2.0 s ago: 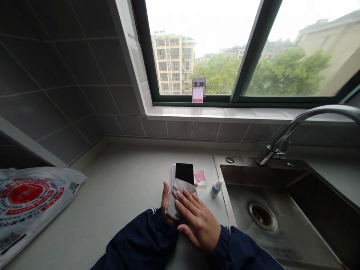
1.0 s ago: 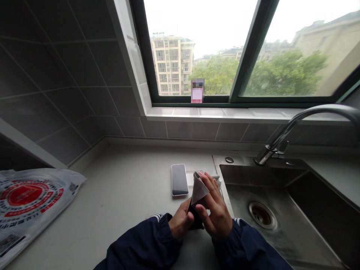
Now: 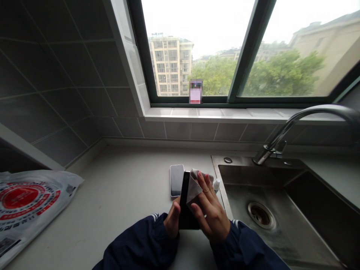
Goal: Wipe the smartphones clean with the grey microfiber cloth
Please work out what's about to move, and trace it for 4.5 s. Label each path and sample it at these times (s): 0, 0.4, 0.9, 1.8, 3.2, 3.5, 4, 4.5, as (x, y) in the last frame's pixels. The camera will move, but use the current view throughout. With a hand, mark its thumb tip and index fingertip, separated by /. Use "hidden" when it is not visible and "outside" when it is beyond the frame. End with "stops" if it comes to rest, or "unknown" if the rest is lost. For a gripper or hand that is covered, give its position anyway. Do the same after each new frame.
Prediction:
black smartphone: (189, 202) (182, 190) (175, 186) (174, 187) (184, 191) (193, 196) (195, 203) (188, 192)
grey microfiber cloth: (197, 188) (185, 192) (179, 200) (178, 199) (186, 195) (193, 190) (205, 192) (185, 195)
left hand: (174, 200)/(194, 190) (166, 186)/(188, 183) (157, 180)/(187, 178) (165, 179)/(186, 182) (172, 189)/(189, 186) (178, 198)/(193, 186) (188, 204)/(203, 189) (171, 194)/(186, 190)
right hand: (196, 203)/(195, 181) (181, 218)/(178, 197) (179, 226)/(171, 208) (181, 230)/(169, 208) (176, 231)/(177, 198) (183, 229)/(182, 195) (196, 211)/(204, 182) (177, 233)/(176, 211)

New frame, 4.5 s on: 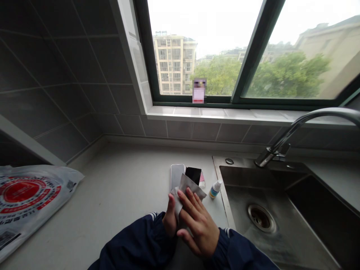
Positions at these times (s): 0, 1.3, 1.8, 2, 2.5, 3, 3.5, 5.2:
black smartphone: (189, 192) hidden (194, 209) (195, 209) (185, 190) (188, 192) (191, 193) (182, 187)
grey microfiber cloth: (186, 195) (207, 186) (204, 188) (198, 189) (187, 191) (195, 190) (189, 190) (183, 200)
right hand: (177, 234)/(176, 211) (197, 211)/(200, 186) (196, 206)/(200, 183) unknown

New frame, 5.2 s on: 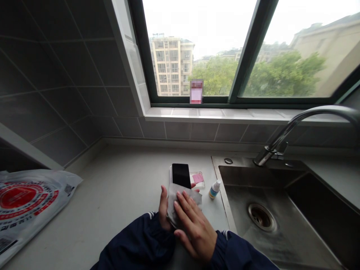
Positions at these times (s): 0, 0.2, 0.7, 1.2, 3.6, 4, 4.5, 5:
black smartphone: (181, 188) (186, 192) (198, 208) (184, 191) hidden (174, 185) stops
grey microfiber cloth: (182, 201) (184, 198) (203, 195) (183, 197) (180, 204) (174, 206) stops
left hand: (164, 186)/(192, 185) (170, 189)/(195, 189) (186, 210)/(199, 194) (166, 191)/(189, 188) unknown
right hand: (179, 229)/(175, 204) (177, 232)/(177, 200) (194, 212)/(201, 187) (176, 235)/(175, 203) (172, 241)/(171, 206) (173, 239)/(169, 209) (167, 250)/(170, 208) (171, 238)/(179, 200)

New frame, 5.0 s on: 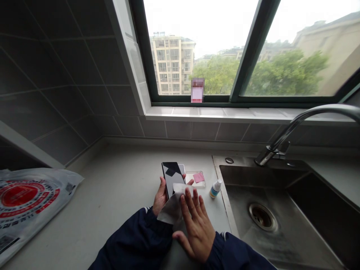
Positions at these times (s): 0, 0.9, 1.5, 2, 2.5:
black smartphone: (174, 185) (177, 184) (192, 197) (194, 208) (193, 211)
grey microfiber cloth: (175, 204) (179, 197) (191, 195) (199, 195) (204, 198)
left hand: (164, 177)/(186, 176) (169, 179)/(188, 177) (182, 202)/(189, 191) (191, 205)/(203, 195) (186, 196)/(203, 196)
right hand: (171, 237)/(180, 199) (176, 230)/(177, 198) (184, 219)/(193, 190) (202, 210)/(209, 184) (216, 195)/(214, 182)

